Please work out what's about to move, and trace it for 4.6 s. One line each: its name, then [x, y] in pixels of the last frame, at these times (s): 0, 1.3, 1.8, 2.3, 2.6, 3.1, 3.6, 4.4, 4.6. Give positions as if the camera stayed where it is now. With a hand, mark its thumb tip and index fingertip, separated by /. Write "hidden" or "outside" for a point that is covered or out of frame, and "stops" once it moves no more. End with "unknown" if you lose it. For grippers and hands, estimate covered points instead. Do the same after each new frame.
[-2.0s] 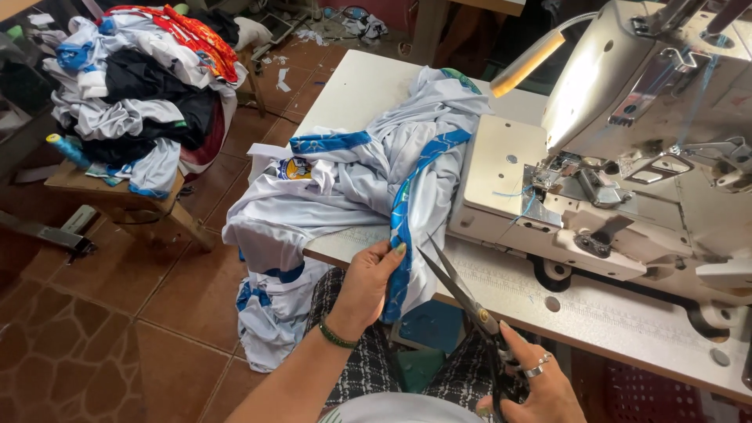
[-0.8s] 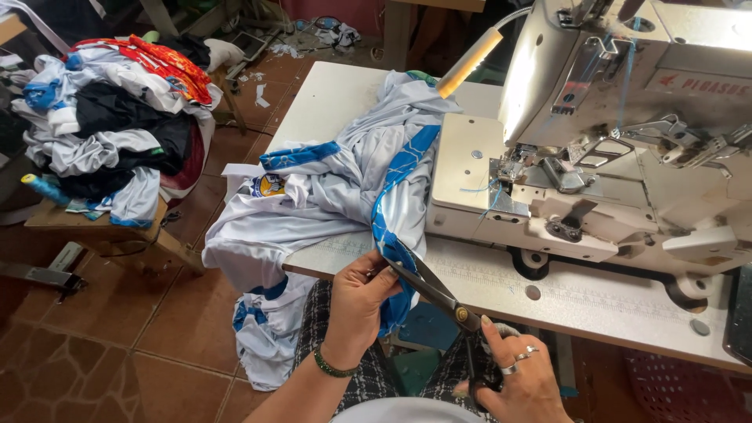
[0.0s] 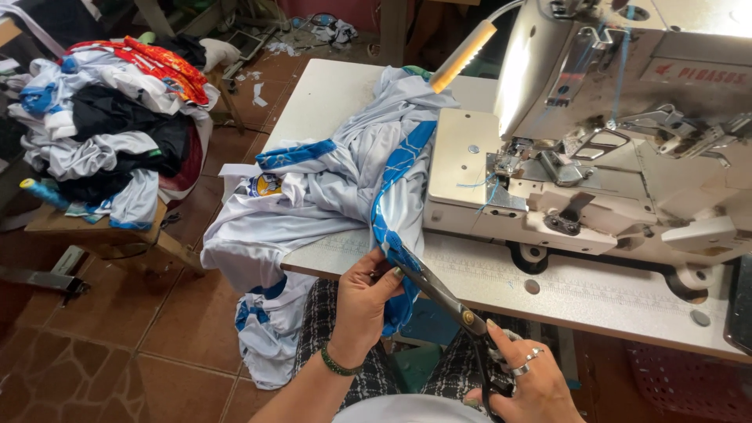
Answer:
large black tailor's scissors: [469, 318] [483, 318] [484, 314] [493, 326] [491, 319] [492, 322] [499, 314] [532, 267] [543, 254]
white jersey with blue trim and crest: [325, 200] [339, 199] [338, 201] [338, 202] [342, 201] [343, 200] [338, 201] [215, 259] [1, 345]
left hand: [402, 271]/[398, 244] [440, 281]/[432, 249] [445, 290]/[434, 247] [424, 267]/[424, 252] [438, 272]/[435, 249] [443, 275]/[435, 243] [438, 287]/[432, 254] [64, 250]/[87, 254] outside
right hand: [471, 391]/[494, 322] [486, 388]/[511, 324] [491, 385]/[514, 324] [500, 395]/[525, 338] [491, 387]/[522, 329] [493, 394]/[520, 335] [517, 396]/[530, 325] [595, 306]/[575, 278] [593, 299]/[570, 268]

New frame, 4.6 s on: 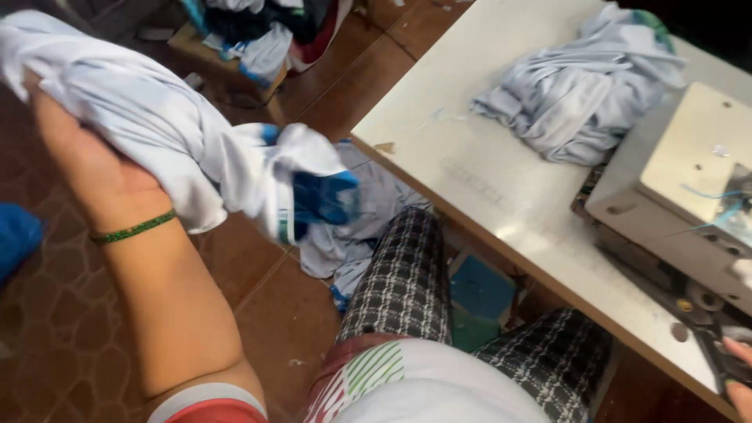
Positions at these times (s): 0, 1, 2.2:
large black tailor's scissors: [685, 307] [711, 314] [718, 319]
white jersey with blue and green panel: [582, 92] [582, 92] [504, 162]
left hand: [77, 81]/[98, 51] [516, 111]/[526, 102] [480, 258]/[498, 243]
right hand: [722, 382]/[714, 337] [730, 368]/[749, 354] [732, 351]/[735, 338]

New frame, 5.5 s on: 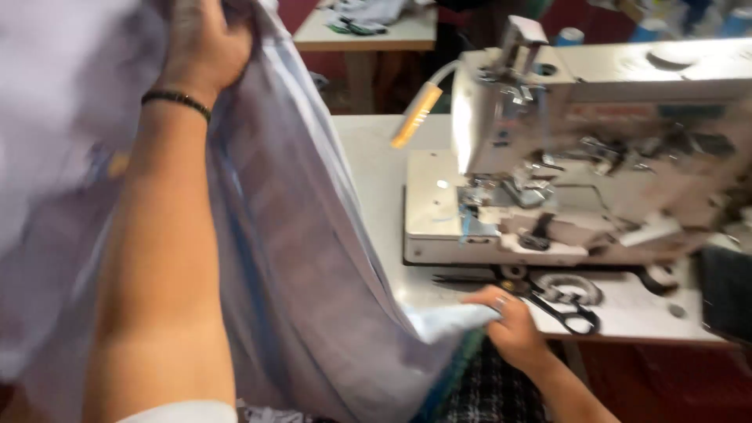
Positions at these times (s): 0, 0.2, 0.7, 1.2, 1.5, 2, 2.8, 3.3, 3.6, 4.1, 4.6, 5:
white jersey with blue and green panel: [294, 258] [329, 226] [324, 234] [317, 252] [321, 273] [314, 270] [329, 275] [323, 281] [310, 262] [341, 238] [349, 225] [345, 219]
right hand: [477, 317]/[456, 303] [454, 306]/[448, 301] [454, 304]/[454, 307] [452, 311]/[461, 308] [429, 343]/[423, 346] [406, 381]/[398, 383] [422, 394]/[425, 400] [430, 410]/[417, 404] [417, 371]/[402, 356] [436, 274]/[458, 292] [471, 253]/[465, 271] [475, 265]/[490, 287]

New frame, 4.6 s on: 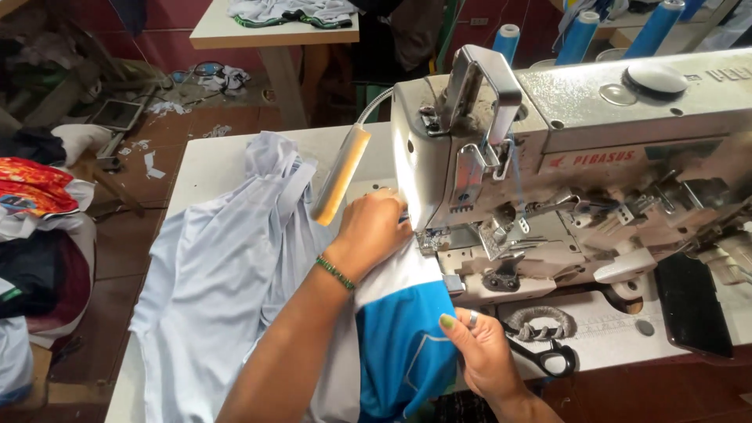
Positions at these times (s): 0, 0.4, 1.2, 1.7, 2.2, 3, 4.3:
white jersey with blue and green panel: [288, 294] [283, 282] [272, 331] [273, 340] [270, 341] [263, 409] [291, 317]
left hand: [398, 222]/[392, 220] [417, 213]/[402, 213] [350, 405]/[312, 369] outside/[398, 384] [376, 422]/[398, 396] [332, 422]/outside [410, 280]/[411, 238]
right hand: [442, 315]/[437, 338] [446, 319]/[466, 342] [433, 315]/[459, 342] [434, 315]/[456, 333] [433, 316]/[455, 338] [423, 287]/[423, 285] outside

